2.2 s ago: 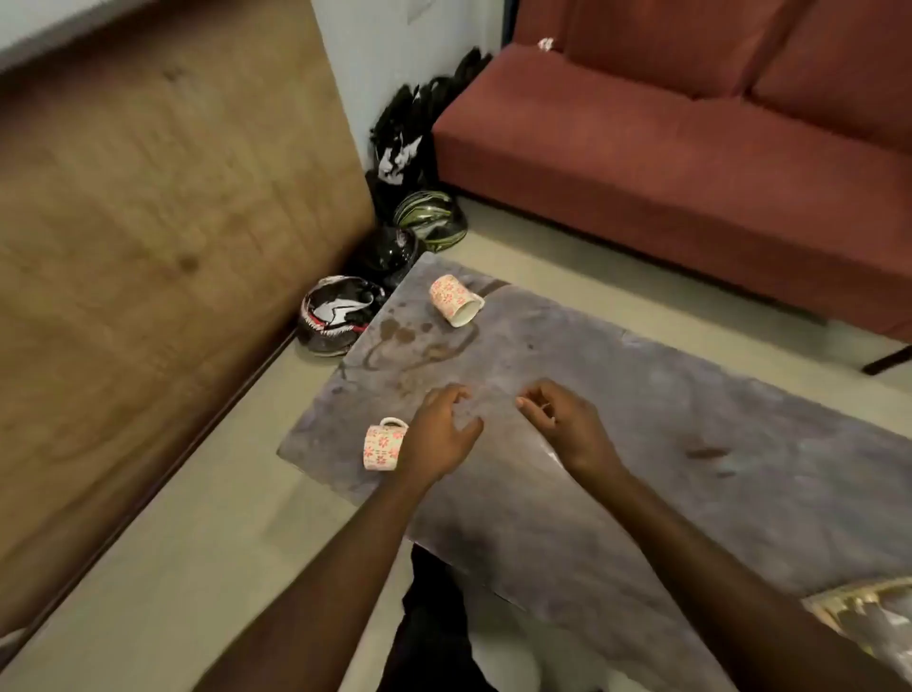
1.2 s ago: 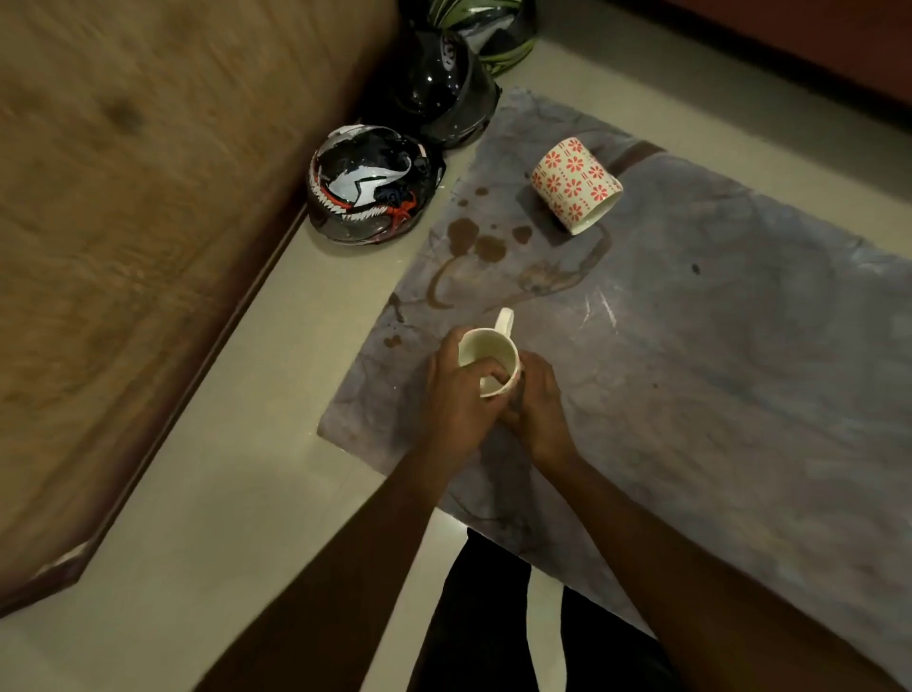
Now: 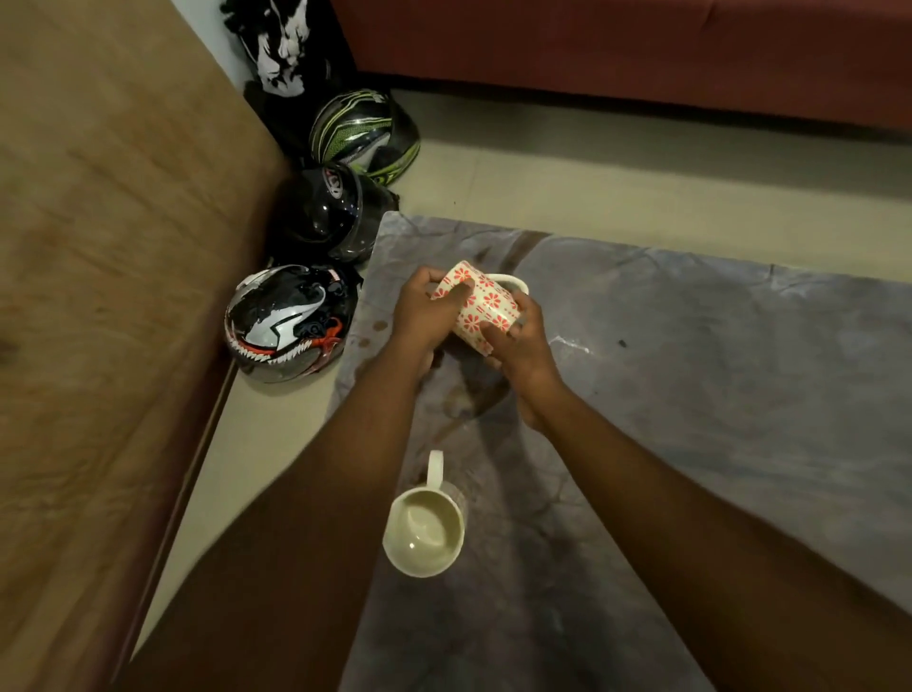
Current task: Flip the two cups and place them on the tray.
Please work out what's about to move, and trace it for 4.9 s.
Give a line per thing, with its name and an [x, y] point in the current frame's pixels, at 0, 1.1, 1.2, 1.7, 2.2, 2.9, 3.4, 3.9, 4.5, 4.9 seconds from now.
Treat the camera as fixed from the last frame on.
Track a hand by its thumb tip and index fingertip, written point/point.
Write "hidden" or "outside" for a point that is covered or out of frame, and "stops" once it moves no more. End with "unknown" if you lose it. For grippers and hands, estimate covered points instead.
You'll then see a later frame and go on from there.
white mug with red flowers: [426, 525] [426, 525] [426, 525] [426, 525] [426, 525] [426, 525] [426, 525] [426, 525] [433, 512] [448, 491]
white mug with red flowers: [479, 304] [462, 374] [465, 375] [459, 383] [459, 383] [459, 383] [459, 383] [459, 383] [460, 368] [475, 364]
patterned serving tray: outside outside outside outside outside outside [685, 463] [647, 461] [662, 467] [662, 467]
left hand: [470, 282]/[458, 282] [406, 373]/[433, 387] [408, 366]/[436, 379] [775, 413]/[761, 361] outside outside [657, 488]/[641, 476] [593, 469]/[570, 440] [494, 538]/[432, 442] [492, 526]/[472, 478]
right hand: [478, 324]/[509, 291] [451, 420]/[413, 358] [456, 426]/[422, 365] [838, 472]/[828, 414] outside outside [859, 531]/[836, 493] [719, 491]/[731, 448] [445, 415]/[411, 373] [467, 402]/[448, 347]

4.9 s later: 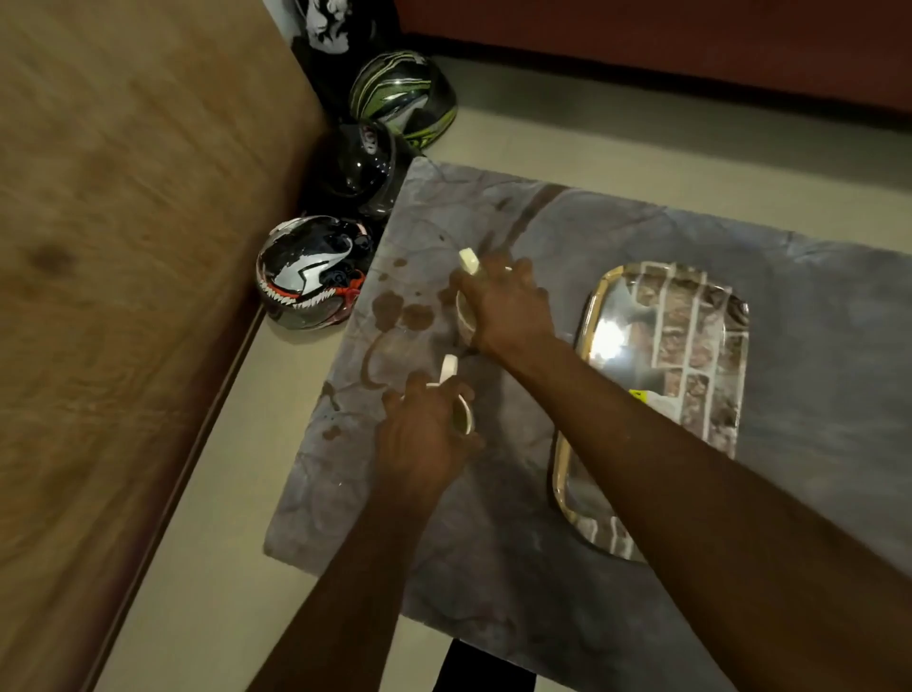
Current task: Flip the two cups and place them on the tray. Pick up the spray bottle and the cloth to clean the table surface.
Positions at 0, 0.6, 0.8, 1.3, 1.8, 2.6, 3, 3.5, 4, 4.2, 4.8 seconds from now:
white mug with red flowers: [447, 407] [654, 438] [674, 431] [386, 375] [386, 375] [386, 375] [386, 375] hidden hidden hidden hidden
white mug with red flowers: [484, 300] [677, 319] [680, 329] [450, 284] [450, 284] [450, 284] [450, 284] hidden hidden hidden hidden
patterned serving tray: [653, 408] [653, 408] [653, 408] [655, 412] [533, 372] [431, 346] [431, 346] hidden hidden hidden hidden
left hand: [483, 435]/[470, 394] [693, 477]/[690, 423] [737, 451]/[703, 414] [588, 392]/[575, 376] [466, 356]/[469, 359] [358, 316]/[360, 308] [685, 314]/[686, 282] outside unknown
right hand: [472, 324]/[460, 271] [672, 361]/[678, 300] [689, 340]/[713, 288] [732, 418]/[738, 415] [598, 382]/[607, 377] [502, 329]/[524, 318] [761, 391]/[771, 364] outside unknown

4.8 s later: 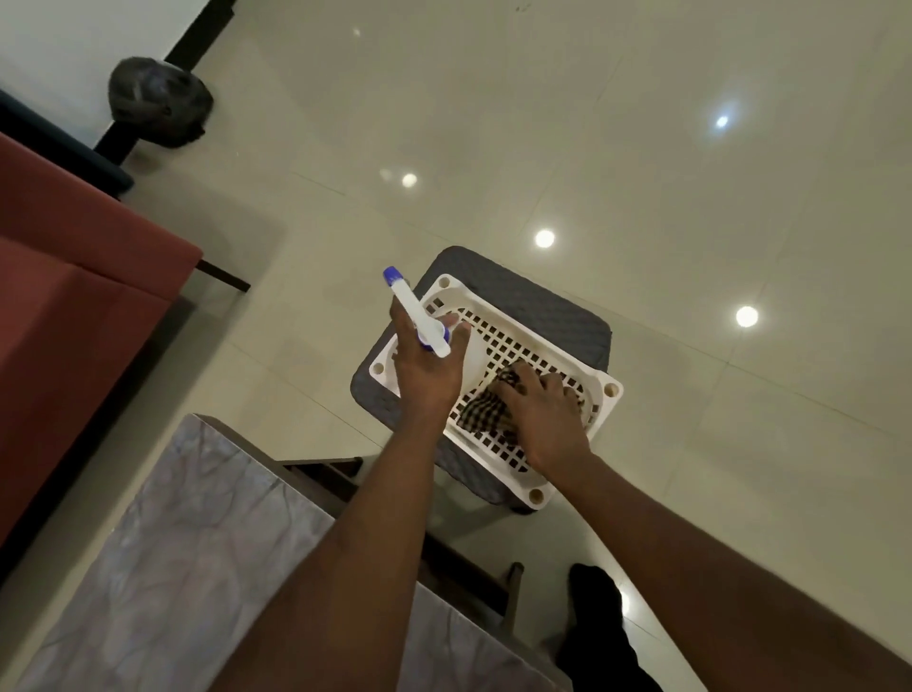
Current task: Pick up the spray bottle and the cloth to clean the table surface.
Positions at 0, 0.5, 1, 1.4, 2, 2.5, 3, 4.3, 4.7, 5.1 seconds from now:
white spray bottle with blue nozzle: [447, 342] [173, 640] outside [133, 678] [116, 662] outside outside outside outside outside
checkered cloth: [510, 407] [373, 550] [209, 632] [235, 579] [180, 451] [173, 535] [279, 578] [443, 680] outside outside
left hand: [465, 324]/[399, 290] [183, 601]/[143, 548] outside [127, 586]/[139, 575] [105, 560]/[118, 558] [120, 618]/[129, 616] outside/[190, 666] outside outside outside
right hand: [511, 420]/[496, 378] [382, 577]/[364, 522] [204, 653]/[190, 604] [229, 600]/[224, 559] [173, 470]/[180, 439] [168, 550]/[165, 517] [275, 590]/[253, 561] outside/[427, 651] outside/[371, 691] outside

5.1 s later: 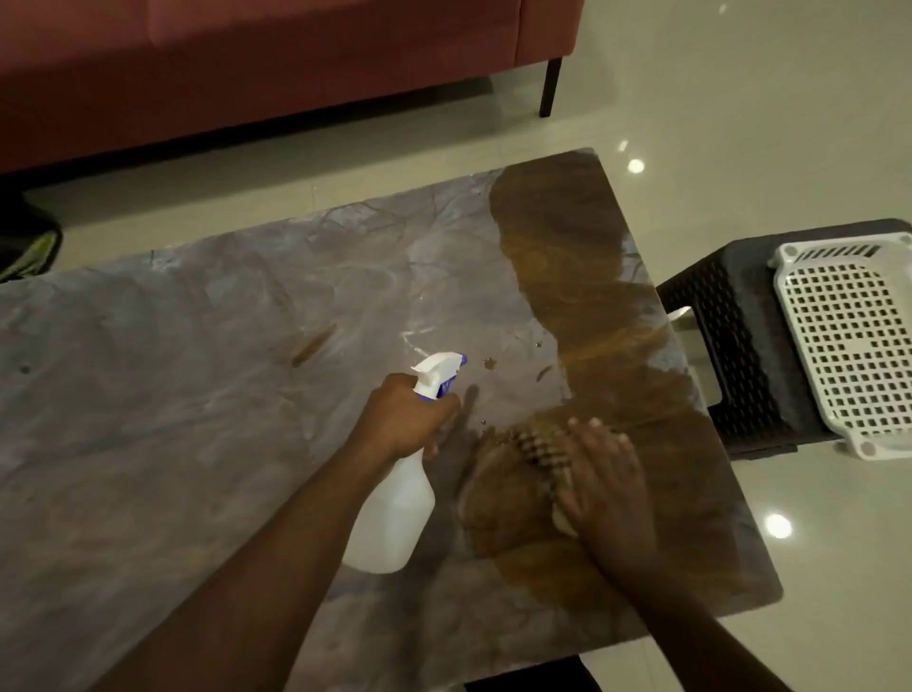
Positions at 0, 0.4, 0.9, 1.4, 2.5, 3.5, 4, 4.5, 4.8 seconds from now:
white spray bottle with blue nozzle: [400, 478] [405, 385] [391, 305] [385, 277] [274, 294] [269, 369] [310, 497] [357, 574] [363, 647]
checkered cloth: [556, 459] [478, 379] [486, 228] [456, 181] [366, 206] [353, 296] [427, 341] [407, 389] [452, 423]
left hand: [456, 400]/[449, 390] [466, 316]/[463, 302] [440, 236]/[429, 247] [420, 214]/[417, 225] [314, 222]/[307, 236] [312, 287]/[310, 304] [354, 417]/[344, 434] [397, 472]/[393, 490] [401, 534]/[394, 556]
right hand: [560, 474]/[566, 433] [492, 388]/[487, 349] [489, 233]/[503, 207] [451, 193]/[467, 168] [362, 211]/[377, 199] [345, 305]/[344, 281] [431, 347]/[430, 315] [415, 399]/[413, 366] [464, 434]/[461, 395]

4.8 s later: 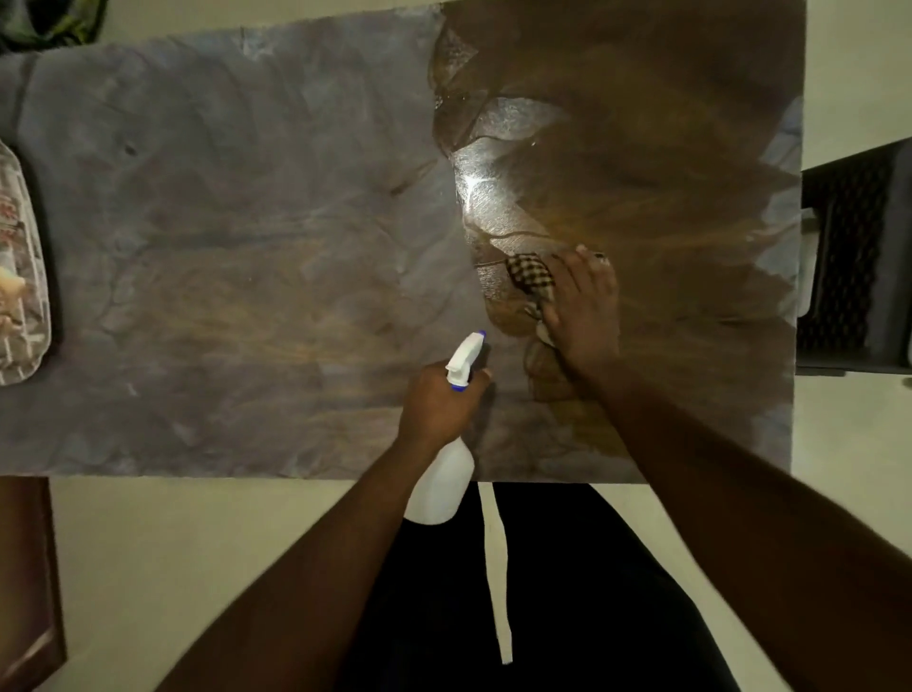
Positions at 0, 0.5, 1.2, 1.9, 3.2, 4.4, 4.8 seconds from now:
white spray bottle with blue nozzle: [446, 445] [427, 504] [328, 521] [298, 401] [305, 215] [223, 185] [196, 216]
checkered cloth: [539, 287] [488, 362] [501, 392] [380, 385] [386, 194] [384, 51] [362, 92]
left hand: [484, 372]/[478, 387] [460, 436]/[448, 461] [364, 449]/[352, 464] [339, 328]/[346, 326] [351, 132]/[346, 139] [255, 100]/[255, 117] [228, 121]/[231, 141]
right hand: [549, 299]/[553, 260] [496, 376]/[503, 337] [504, 407]/[525, 380] [381, 397]/[373, 364] [341, 202]/[363, 176] [381, 58]/[405, 36] [364, 98]/[379, 67]

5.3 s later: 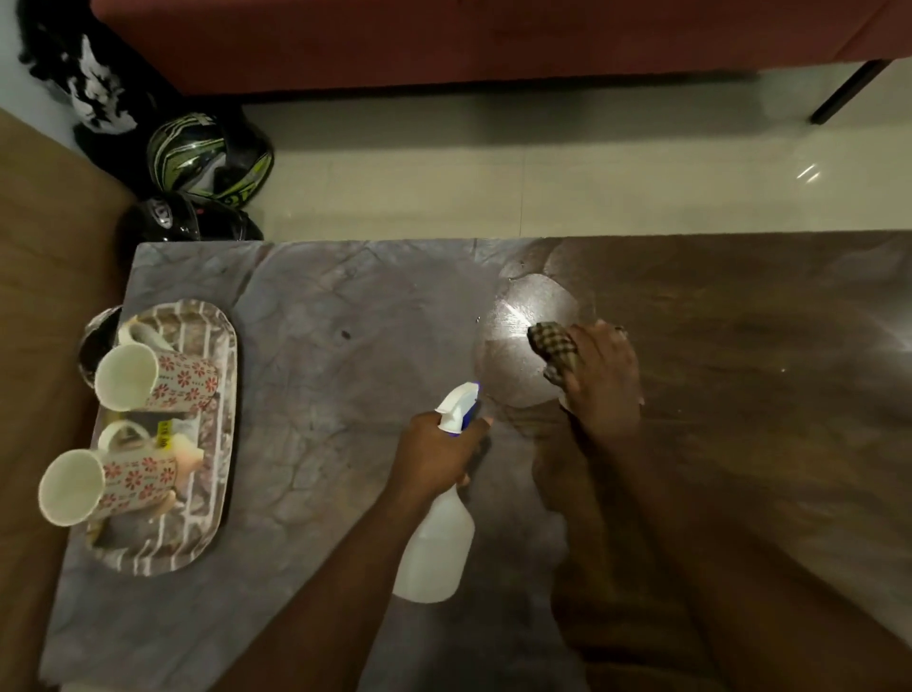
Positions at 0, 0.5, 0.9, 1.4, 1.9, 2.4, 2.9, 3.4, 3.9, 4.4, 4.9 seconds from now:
white spray bottle with blue nozzle: [439, 511] [445, 644] outside outside outside outside [321, 577] [343, 487] [329, 406] [311, 355] [300, 354]
checkered cloth: [559, 354] [528, 411] [554, 476] [537, 607] [421, 647] [401, 632] [394, 581] [426, 491] [446, 399] [518, 281] [455, 241]
left hand: [488, 414]/[479, 417] [491, 532]/[489, 529] [454, 632]/[450, 631] outside outside/[374, 664] [367, 627]/[373, 593] [376, 487]/[378, 467] [411, 405]/[404, 404] [404, 331]/[406, 331] [375, 275]/[379, 272] [346, 279]/[340, 283]
right hand: [567, 364]/[573, 332] [531, 435]/[537, 396] [554, 504]/[565, 469] [533, 631]/[550, 588] [412, 668]/[417, 618] [382, 645]/[378, 595] [406, 601]/[391, 549] [442, 523]/[432, 468] [458, 412]/[458, 373] [523, 308]/[540, 273] [456, 251]/[465, 234]

